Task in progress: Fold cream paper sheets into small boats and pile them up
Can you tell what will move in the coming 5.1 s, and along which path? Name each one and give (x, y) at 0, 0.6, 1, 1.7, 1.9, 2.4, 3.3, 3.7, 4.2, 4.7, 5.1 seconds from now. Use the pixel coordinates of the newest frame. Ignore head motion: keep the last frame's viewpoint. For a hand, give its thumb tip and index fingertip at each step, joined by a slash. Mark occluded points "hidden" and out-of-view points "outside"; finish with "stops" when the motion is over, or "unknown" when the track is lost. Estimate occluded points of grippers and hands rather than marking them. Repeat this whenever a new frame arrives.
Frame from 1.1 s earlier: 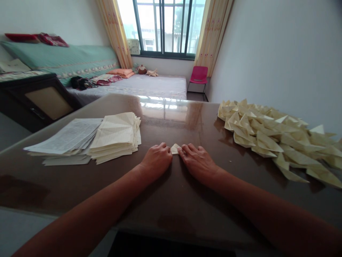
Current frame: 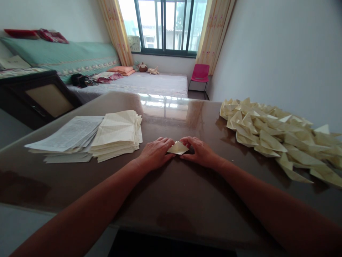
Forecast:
cream folded paper boat: (178, 148) (180, 141) (180, 145) (179, 146) (180, 148) (183, 152) (178, 152) stops
left hand: (175, 154)/(174, 147) (177, 143)/(178, 136) (180, 147)/(182, 136) (180, 149)/(183, 136) (178, 151)/(185, 136) (180, 151)/(188, 141) (172, 152)/(174, 153) (174, 154)/(174, 156) (176, 152)/(177, 151) (176, 156)/(182, 150) (178, 151)/(180, 147)
right hand: (181, 157)/(181, 144) (184, 144)/(181, 135) (183, 147)/(177, 137) (179, 153)/(175, 143) (181, 152)/(176, 145) (184, 150)/(180, 145) (186, 153)/(183, 155) (183, 155)/(179, 153) (187, 160)/(175, 158) (185, 163)/(177, 156) (185, 157)/(177, 149)

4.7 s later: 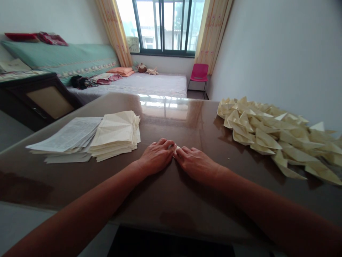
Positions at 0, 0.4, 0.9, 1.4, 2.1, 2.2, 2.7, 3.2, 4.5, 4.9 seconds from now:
cream folded paper boat: (175, 151) (175, 153) (178, 155) (176, 152) (175, 147) (175, 147) (176, 148) (175, 133) (179, 141) (179, 144)
left hand: (173, 155)/(179, 149) (175, 150)/(177, 147) (178, 155)/(176, 150) (177, 155)/(173, 153) (176, 146)/(175, 146) (176, 147)/(174, 146) (171, 142)/(170, 145) (163, 129)/(162, 133) (178, 146)/(176, 139) (178, 145)/(178, 142)
right hand: (181, 162)/(174, 156) (182, 156)/(174, 148) (178, 154)/(175, 147) (178, 154)/(177, 145) (179, 147)/(179, 147) (179, 148)/(179, 150) (182, 143)/(182, 147) (190, 131)/(191, 133) (181, 144)/(183, 139) (181, 143)/(181, 142)

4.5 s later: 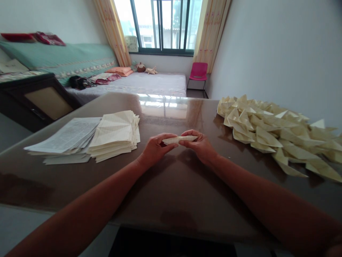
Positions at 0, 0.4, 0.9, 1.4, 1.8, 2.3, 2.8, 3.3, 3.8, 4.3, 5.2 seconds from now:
cream folded paper boat: (178, 140) (179, 143) (180, 145) (178, 146) (179, 145) (179, 142) (329, 129) outside outside outside outside
left hand: (178, 145)/(176, 138) (178, 144)/(178, 141) (174, 153)/(174, 139) (172, 150)/(173, 151) (172, 151)/(175, 152) (171, 147)/(177, 133) (172, 145)/(176, 138) (173, 147)/(175, 144) (173, 146)/(174, 143) (173, 150)/(178, 150) (109, 144)/(115, 137)
right hand: (181, 143)/(182, 138) (181, 142)/(181, 141) (181, 152)/(181, 139) (180, 153)/(186, 148) (181, 148)/(181, 141) (182, 141)/(183, 141) (312, 123)/(309, 124) outside outside (253, 176)/(248, 175) (212, 178)/(216, 179)

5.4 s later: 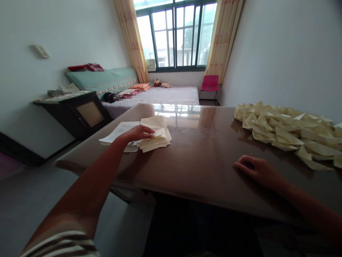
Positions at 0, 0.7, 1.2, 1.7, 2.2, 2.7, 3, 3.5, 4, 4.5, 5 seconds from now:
creased cream paper sheet: (153, 128) (154, 129) (155, 129) (157, 129) (190, 138) (201, 142) (202, 139) (199, 138) (198, 140) (199, 141) (197, 138)
left hand: (153, 137)/(154, 135) (151, 136)/(151, 135) (158, 138)/(157, 139) (159, 139)/(157, 133) (159, 137)/(157, 134) (186, 154)/(192, 143) (197, 145)/(198, 146) (194, 136)/(189, 126) (193, 138)/(194, 137) (193, 139)/(194, 137) (201, 148)/(205, 143)
right hand: (237, 166)/(240, 168) (236, 166)/(240, 168) (189, 148)/(190, 149) (166, 133)/(166, 136) (202, 142)/(203, 141) (220, 150)/(218, 150) (218, 149)/(214, 145) (209, 137)/(209, 138) (209, 137)/(206, 137) stops

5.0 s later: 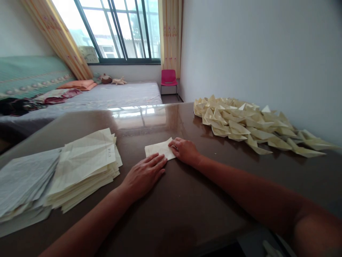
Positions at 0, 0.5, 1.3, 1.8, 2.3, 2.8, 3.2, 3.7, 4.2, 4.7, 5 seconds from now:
creased cream paper sheet: (160, 151) (162, 150) (164, 152) (166, 161) (167, 158) (166, 155) (165, 157) (166, 157) (166, 157) (166, 154) (167, 156)
left hand: (164, 171)/(169, 160) (162, 171)/(167, 161) (151, 163)/(155, 159) (159, 169)/(164, 165) (157, 171)/(160, 163) (155, 170)/(163, 164) (156, 174)/(163, 167) (166, 180)/(166, 160) (165, 181)/(168, 164) (165, 180)/(169, 164) (163, 181)/(166, 164)
right hand: (172, 147)/(170, 146) (167, 186)/(166, 156) (179, 155)/(174, 152) (177, 171)/(168, 167) (175, 158)/(177, 162) (172, 152)/(178, 154) (171, 153)/(180, 155) (171, 153)/(180, 155) (173, 154)/(169, 147) (166, 175)/(162, 158) (171, 188)/(172, 155)

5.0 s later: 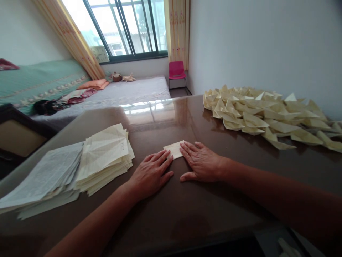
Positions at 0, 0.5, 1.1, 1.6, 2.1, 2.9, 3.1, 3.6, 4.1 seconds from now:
left hand: (172, 173)/(174, 157) (169, 170)/(173, 160) (169, 163)/(167, 146) (164, 155)/(161, 138) (166, 160)/(172, 152) (171, 167)/(174, 165) (167, 168)/(174, 166) stops
right hand: (180, 180)/(181, 148) (177, 186)/(175, 157) (184, 154)/(181, 130) (180, 145)/(177, 128) (181, 143)/(178, 134) (187, 164)/(181, 164) (184, 160)/(185, 162) (181, 154)/(182, 150) (180, 153)/(181, 149)

